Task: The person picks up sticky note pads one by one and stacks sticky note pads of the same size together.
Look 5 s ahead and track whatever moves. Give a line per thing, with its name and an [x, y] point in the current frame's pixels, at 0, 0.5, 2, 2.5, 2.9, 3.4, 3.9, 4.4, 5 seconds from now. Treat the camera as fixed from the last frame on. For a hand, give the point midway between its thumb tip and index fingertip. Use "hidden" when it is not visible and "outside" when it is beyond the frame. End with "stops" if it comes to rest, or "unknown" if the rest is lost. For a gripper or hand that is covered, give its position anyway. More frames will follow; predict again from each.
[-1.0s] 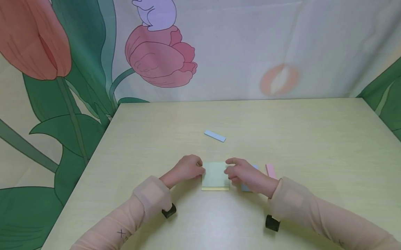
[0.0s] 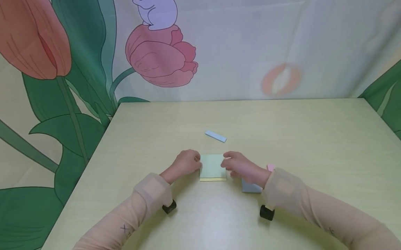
left hand: [196, 158] [197, 168] [194, 172] [196, 171] [196, 171] [195, 172] [198, 162] stops

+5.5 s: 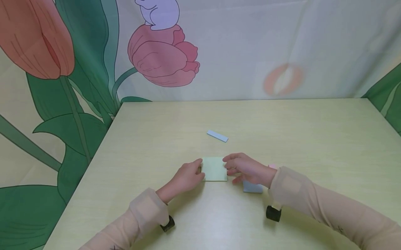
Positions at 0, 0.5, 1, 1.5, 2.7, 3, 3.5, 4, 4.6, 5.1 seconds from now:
narrow light blue sticky note pad: [217, 136] [217, 136] [217, 136] [217, 136] [217, 136] [217, 136] [217, 136] [219, 135] [224, 135] [228, 138]
left hand: [198, 167] [198, 167] [198, 168] [199, 166] [205, 149] [211, 144] [211, 137] [215, 137] [219, 139] [223, 144]
right hand: [217, 159] [218, 159] [220, 158] [221, 158] [222, 143] [221, 137] [220, 131] [218, 132] [222, 133] [226, 135]

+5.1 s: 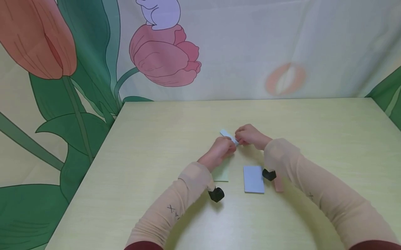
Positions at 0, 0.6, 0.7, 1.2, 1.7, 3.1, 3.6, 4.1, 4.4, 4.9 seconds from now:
narrow light blue sticky note pad: [229, 138] [236, 144] [237, 145] [241, 150] [238, 149] [238, 151] [241, 149] [246, 149] [251, 150] [257, 151]
left hand: [224, 144] [234, 149] [234, 150] [232, 145] [221, 137] [218, 144] [216, 146] [220, 145] [221, 149] [229, 153]
right hand: [228, 134] [232, 142] [232, 143] [235, 145] [237, 151] [238, 150] [241, 150] [246, 151] [250, 152] [256, 155]

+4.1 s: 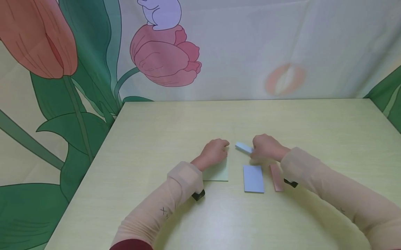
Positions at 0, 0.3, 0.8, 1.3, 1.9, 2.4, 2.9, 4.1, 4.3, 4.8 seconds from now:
narrow light blue sticky note pad: [246, 149] [251, 149] [257, 151] [264, 152] [270, 159] [273, 164] [275, 169] [277, 173] stops
narrow pink sticky note pad: [276, 178] [276, 178] [276, 178] [276, 178] [276, 178] [276, 178] [276, 178] [279, 187] [279, 188] hidden
left hand: [220, 145] [221, 149] [229, 153] [240, 152] [252, 160] [257, 163] [260, 168] [261, 167] [262, 168] [265, 173]
right hand: [246, 151] [250, 152] [256, 155] [261, 157] [265, 164] [267, 168] [265, 171] [265, 176] stops

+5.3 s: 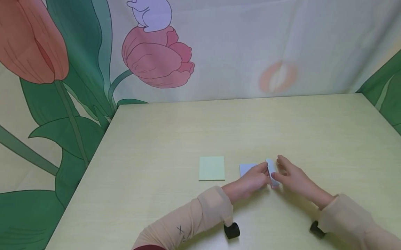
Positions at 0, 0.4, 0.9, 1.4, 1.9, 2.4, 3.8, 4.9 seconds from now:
narrow light blue sticky note pad: [273, 172] [272, 171] [272, 172] [272, 172] [271, 169] [271, 164] stops
narrow pink sticky note pad: hidden hidden [275, 188] [274, 185] hidden hidden [274, 177] [275, 177]
left hand: [258, 167] [259, 168] [259, 171] [261, 174] [261, 171] [262, 167] [256, 151] [261, 164]
right hand: [262, 159] [264, 160] [263, 165] [263, 168] [263, 166] [261, 161] [263, 143] [257, 142]

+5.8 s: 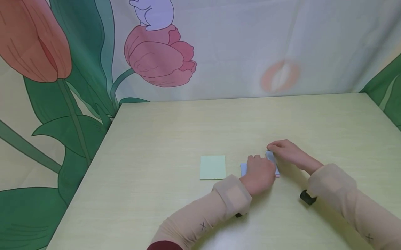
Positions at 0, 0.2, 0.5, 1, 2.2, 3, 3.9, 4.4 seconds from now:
left hand: [258, 169] [259, 169] [258, 168] [258, 170] [261, 159] [262, 160] [264, 167] [264, 166]

